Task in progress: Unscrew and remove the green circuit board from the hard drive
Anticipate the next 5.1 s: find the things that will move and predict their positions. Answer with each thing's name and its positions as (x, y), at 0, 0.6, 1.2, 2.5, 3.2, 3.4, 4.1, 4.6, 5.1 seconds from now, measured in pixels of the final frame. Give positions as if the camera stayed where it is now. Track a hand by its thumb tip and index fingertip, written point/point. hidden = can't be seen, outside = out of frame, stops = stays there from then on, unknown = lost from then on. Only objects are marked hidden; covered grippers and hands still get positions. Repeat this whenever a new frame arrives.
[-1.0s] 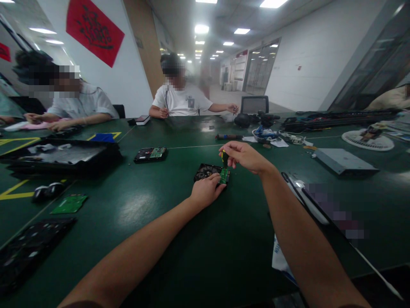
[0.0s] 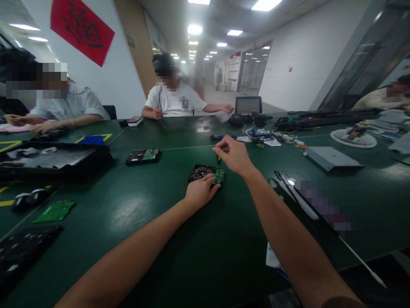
right hand: (215, 148)/(218, 148) (218, 150)/(220, 148) stops

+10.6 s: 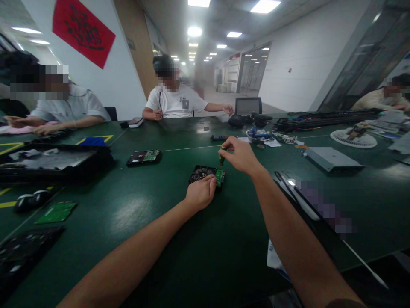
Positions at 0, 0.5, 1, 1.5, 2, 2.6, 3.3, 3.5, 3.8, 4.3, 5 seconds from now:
left hand: (216, 180)/(217, 180) (216, 180)/(216, 181) (217, 181)/(217, 181) (216, 179)/(216, 181) (214, 179)/(214, 182) (219, 186)/(218, 180) stops
right hand: (221, 151)/(223, 148) (222, 150)/(221, 148) (222, 151)/(222, 147) (222, 151)/(221, 148) (222, 153)/(219, 149) (221, 151)/(224, 148) (217, 151)/(222, 157) (218, 145)/(218, 160) (216, 146)/(214, 158) (218, 146)/(217, 151) (218, 145)/(214, 147)

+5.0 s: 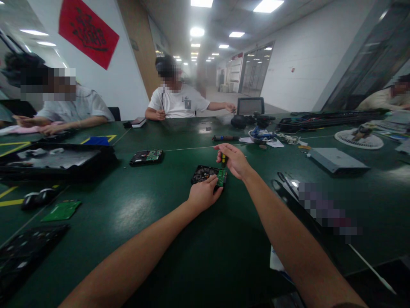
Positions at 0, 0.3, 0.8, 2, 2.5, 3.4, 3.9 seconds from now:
right hand: (220, 146)/(216, 147) (220, 147)/(214, 149) (223, 144)/(225, 153) (221, 145)/(218, 149) (227, 143)/(220, 150) (226, 144)/(219, 149) (226, 148)/(219, 145)

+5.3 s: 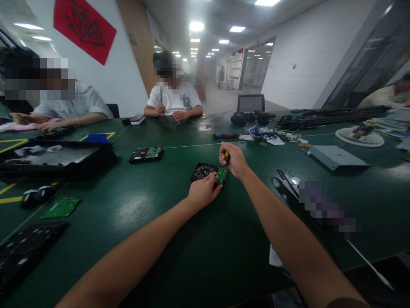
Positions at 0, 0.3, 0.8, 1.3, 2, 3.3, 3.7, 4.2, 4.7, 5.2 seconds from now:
yellow and black screwdriver: (227, 157) (227, 157) (228, 157) (241, 156) (235, 168) (229, 167) (231, 168) (232, 167) (237, 146) (231, 151)
left hand: (221, 185)/(218, 176) (221, 185)/(218, 175) (221, 185)/(218, 175) (228, 187)/(217, 177) (218, 185)/(212, 176) (218, 185)/(213, 178) (218, 185)/(213, 178) (216, 185)/(214, 176) (211, 181)/(212, 171) (214, 181)/(208, 166)
right hand: (222, 142)/(223, 151) (222, 141)/(222, 151) (223, 140)/(222, 151) (232, 160)/(233, 158) (234, 174)/(233, 173) (221, 172)/(222, 171) (222, 170)/(222, 171) (223, 170)/(223, 170) (232, 144)/(233, 137) (230, 153)/(227, 142)

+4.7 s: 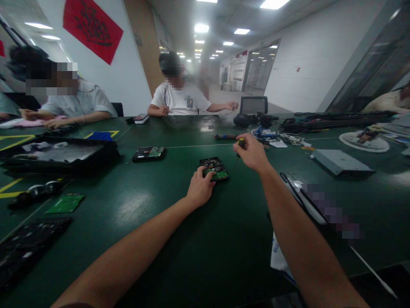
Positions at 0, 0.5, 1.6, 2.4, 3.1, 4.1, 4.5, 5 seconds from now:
yellow and black screwdriver: (240, 148) (234, 152) (231, 151) stops
right hand: (235, 146)/(236, 139) (233, 155)/(231, 143) (229, 154)/(227, 147) (228, 149)/(224, 141) (229, 148)/(228, 143) stops

